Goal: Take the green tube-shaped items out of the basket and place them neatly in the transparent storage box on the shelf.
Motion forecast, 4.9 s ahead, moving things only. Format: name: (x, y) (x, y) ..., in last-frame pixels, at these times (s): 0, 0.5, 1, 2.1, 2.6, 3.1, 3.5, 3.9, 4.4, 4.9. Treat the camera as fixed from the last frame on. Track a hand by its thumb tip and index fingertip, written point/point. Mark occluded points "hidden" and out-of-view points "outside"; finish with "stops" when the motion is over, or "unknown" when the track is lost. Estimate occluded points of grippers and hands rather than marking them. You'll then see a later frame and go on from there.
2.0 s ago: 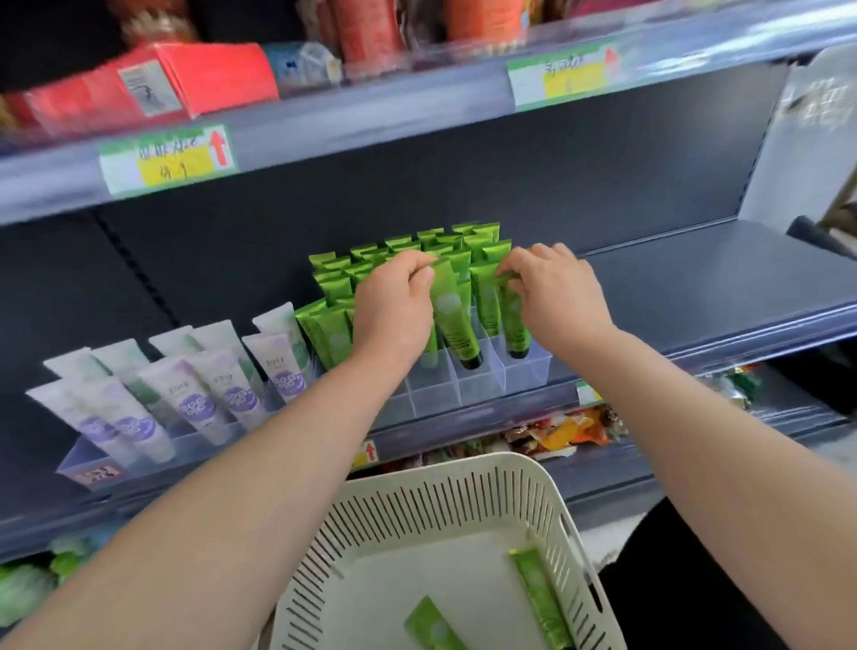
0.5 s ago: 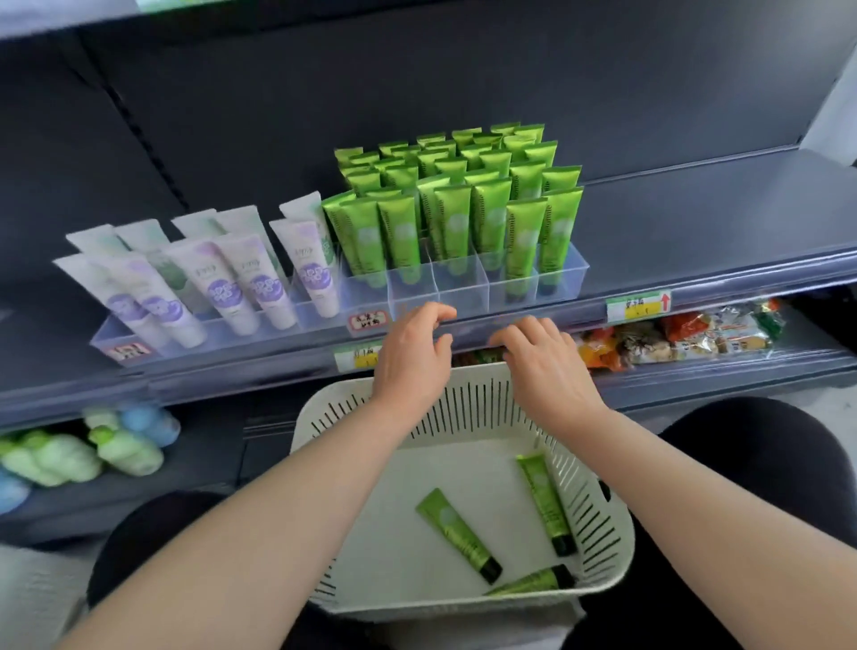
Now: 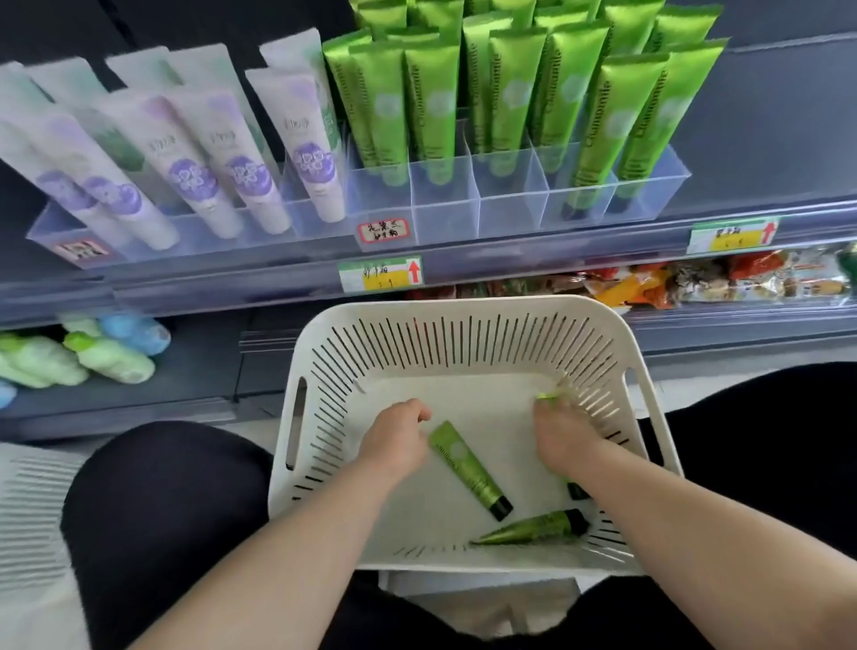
green tube with black cap: (470, 469) (466, 464) (471, 465) (474, 423) (448, 285) (431, 146) (447, 103) (439, 141) (426, 139) (426, 139)
green tube with black cap: (560, 442) (521, 421) (512, 434) (529, 392) (575, 204) (512, 126) (528, 135) (516, 153) stops
left hand: (419, 428)/(428, 412) (420, 442)/(432, 432) (419, 433)/(428, 415) (460, 392)/(466, 392) (414, 208)/(420, 211) (380, 42)/(388, 37) outside/(433, 1) (425, 74)/(438, 46) (460, 272)/(489, 271) (419, 442)/(430, 440)
right hand: (552, 431)/(545, 407) (538, 437)/(532, 409) (496, 412)/(499, 403) (537, 375)/(518, 352) (591, 157)/(579, 119) (536, 93)/(504, 55) (560, 103)/(519, 55) (557, 208)/(512, 187) (520, 351)/(486, 335) (542, 535)/(520, 498)

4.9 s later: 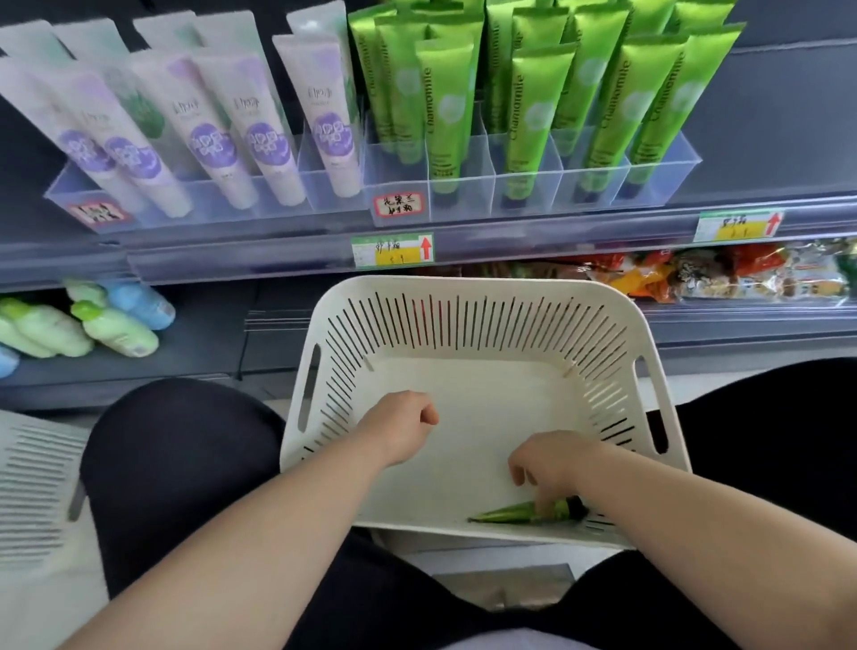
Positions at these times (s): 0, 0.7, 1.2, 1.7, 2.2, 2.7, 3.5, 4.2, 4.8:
green tube with black cap: (627, 110) (627, 110) (627, 110) (627, 110) (627, 110) (627, 110) (627, 110) (627, 110) (682, 127)
green tube with black cap: (446, 114) (446, 114) (446, 114) (446, 114) (446, 114) (445, 119) (452, 131) (470, 145) (470, 145)
green tube with black cap: (532, 121) (532, 121) (532, 121) (532, 121) (532, 121) (532, 121) (532, 121) (544, 106) (538, 129)
green tube with black cap: (529, 512) (488, 449) (451, 402) (401, 220) (392, 110) (403, 115) (377, 120) (384, 150) hidden
left hand: (422, 420)/(433, 419) (442, 427)/(442, 414) (423, 376)/(426, 369) (369, 137)/(383, 133) (358, 47)/(385, 34) (384, 48)/(400, 46) (331, 55)/(366, 46) outside (572, 61)/(557, 47)
right hand: (541, 514)/(520, 479) (492, 441)/(486, 438) (454, 400)/(457, 392) (517, 229)/(488, 223) (513, 90)/(478, 62) (476, 46)/(456, 9) (479, 61)/(458, 56) outside (678, 41)/(637, 30)

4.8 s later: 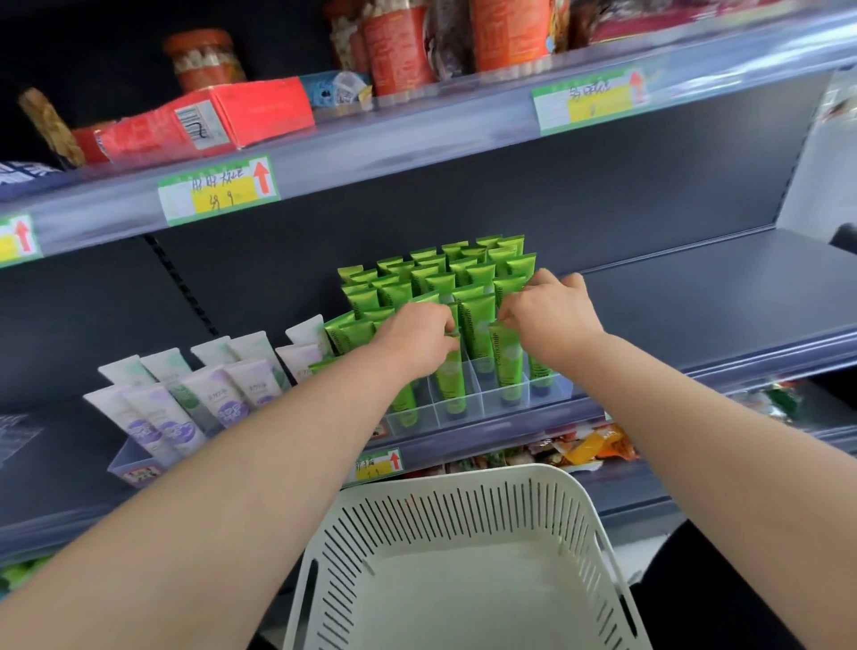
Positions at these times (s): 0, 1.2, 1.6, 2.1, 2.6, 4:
green tube with black cap: (540, 365) (501, 358) stops
left hand: (459, 337)/(451, 326) (494, 317)/(494, 323) (512, 289)/(491, 315) (503, 259)/(506, 264) (509, 280)/(511, 273) (457, 283)/(455, 280)
right hand: (521, 316)/(497, 311) (555, 312)/(531, 299) (541, 279)/(538, 286) (539, 284)/(530, 278) (532, 292)/(520, 292) (487, 279)/(471, 278)

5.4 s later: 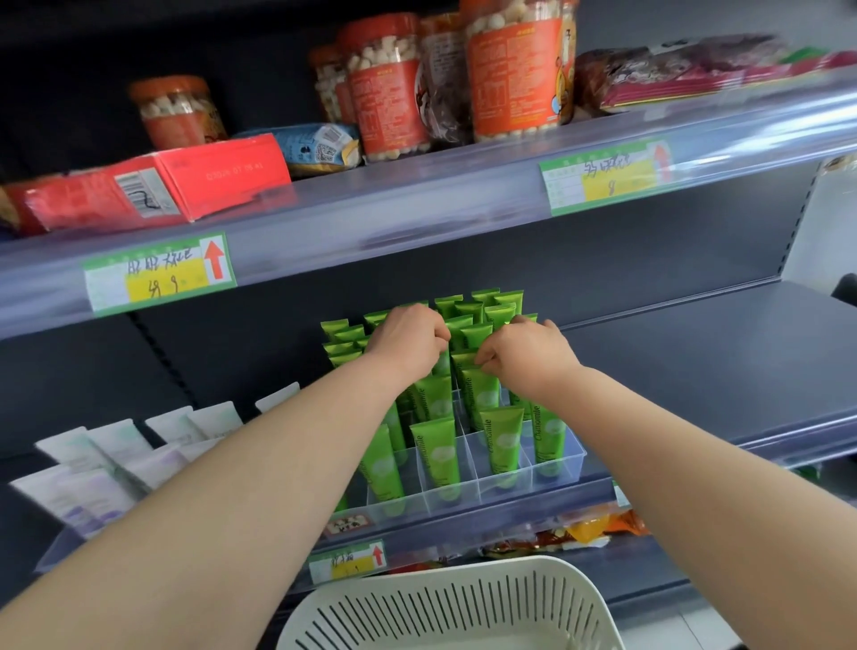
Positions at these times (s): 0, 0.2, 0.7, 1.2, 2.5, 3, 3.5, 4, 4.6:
green tube with black cap: (439, 456) (439, 456) (439, 456) (439, 456) (440, 452) (449, 446) (449, 453) (446, 476) (446, 476)
left hand: (437, 341)/(436, 354) (435, 345)/(440, 353) (410, 365)/(410, 357) (428, 343)/(427, 342) (420, 375)/(424, 367) (427, 384)/(429, 376) (383, 362)/(386, 353) (370, 384)/(373, 377) (386, 389)/(386, 383)
right hand: (485, 357)/(471, 358) (489, 358)/(473, 359) (461, 365)/(444, 360) (464, 362)/(443, 359) (438, 426)/(436, 415) (447, 411)/(440, 404) (428, 422)/(420, 396) (373, 441)/(367, 417) (391, 429)/(391, 413)

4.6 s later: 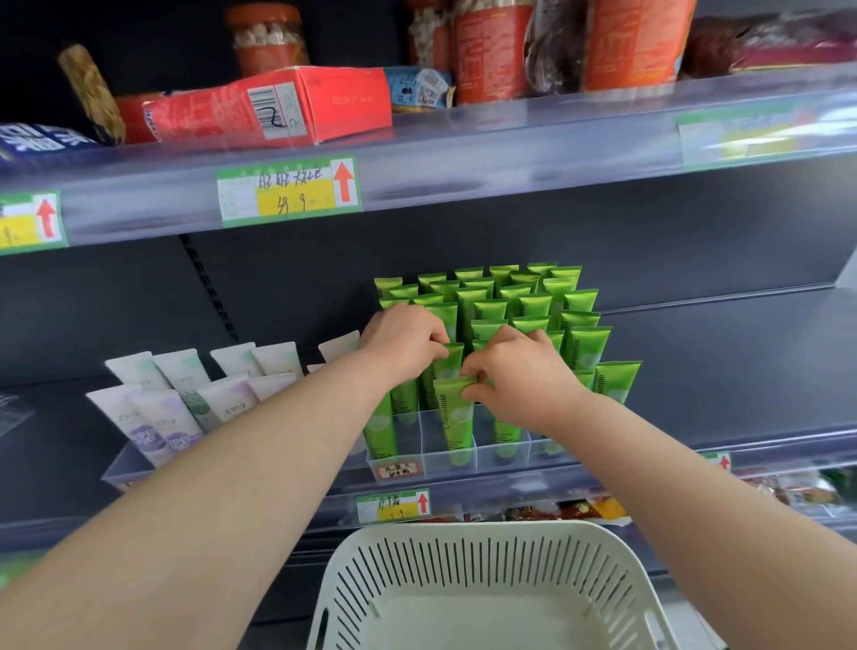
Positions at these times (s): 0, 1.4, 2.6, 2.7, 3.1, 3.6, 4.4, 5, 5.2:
green tube with black cap: (380, 429) (380, 429) (380, 429) (380, 429) (380, 429) (380, 429) (392, 418) (402, 420) (402, 420)
left hand: (448, 345)/(447, 341) (428, 316)/(432, 314) (398, 348)/(401, 338) (397, 347)/(401, 339) (393, 327)/(388, 334) (397, 333)/(398, 327) (404, 389)/(407, 380) (418, 356)/(399, 371) (384, 357)/(389, 348)
right hand: (458, 382)/(455, 368) (476, 333)/(464, 334) (410, 365)/(407, 365) (425, 352)/(422, 359) (437, 343)/(429, 343) (443, 344)/(436, 343) (435, 354)/(427, 354) (438, 365)/(430, 360) (443, 363)/(432, 359)

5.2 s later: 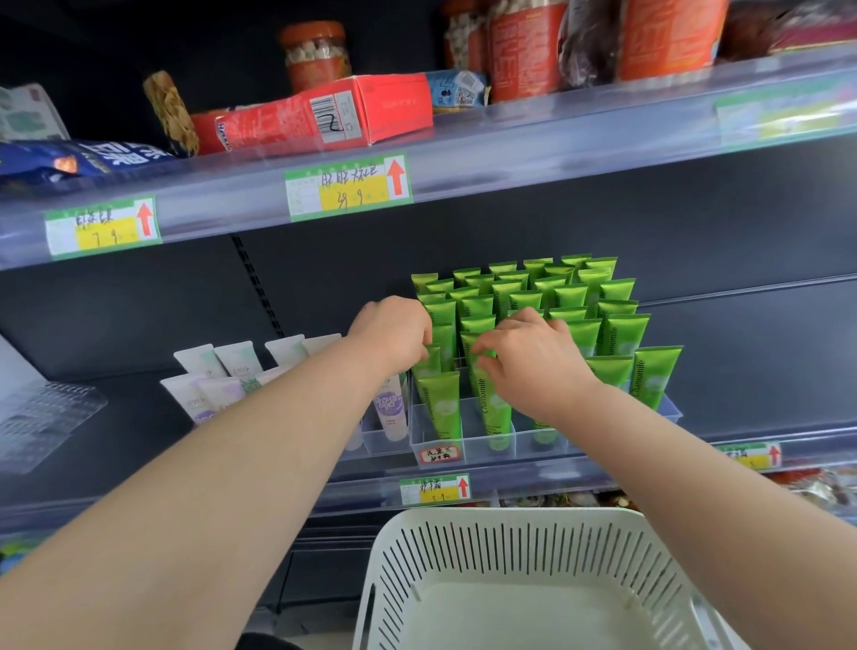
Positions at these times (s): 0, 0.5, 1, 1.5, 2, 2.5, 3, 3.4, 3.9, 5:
transparent divided storage box: (540, 423) (540, 423) (540, 423) (540, 423) (540, 423) (540, 423) (591, 421) (642, 409) (706, 399) (811, 387)
left hand: (425, 346)/(429, 338) (436, 331)/(437, 327) (418, 348)/(425, 325) (438, 463)/(429, 417) (447, 470)/(429, 426) (443, 469)/(431, 425) (502, 468)/(483, 416) (540, 462)/(534, 407) (594, 454)/(599, 396) (708, 452)/(713, 393)
right hand: (483, 349)/(471, 347) (495, 350)/(484, 342) (537, 414)/(522, 397) (550, 466)/(558, 419) (560, 468)/(571, 420) (562, 466)/(576, 428) (611, 455)/(631, 428) (660, 443)/(687, 422) (714, 424)/(752, 416) (797, 404)/(826, 395)

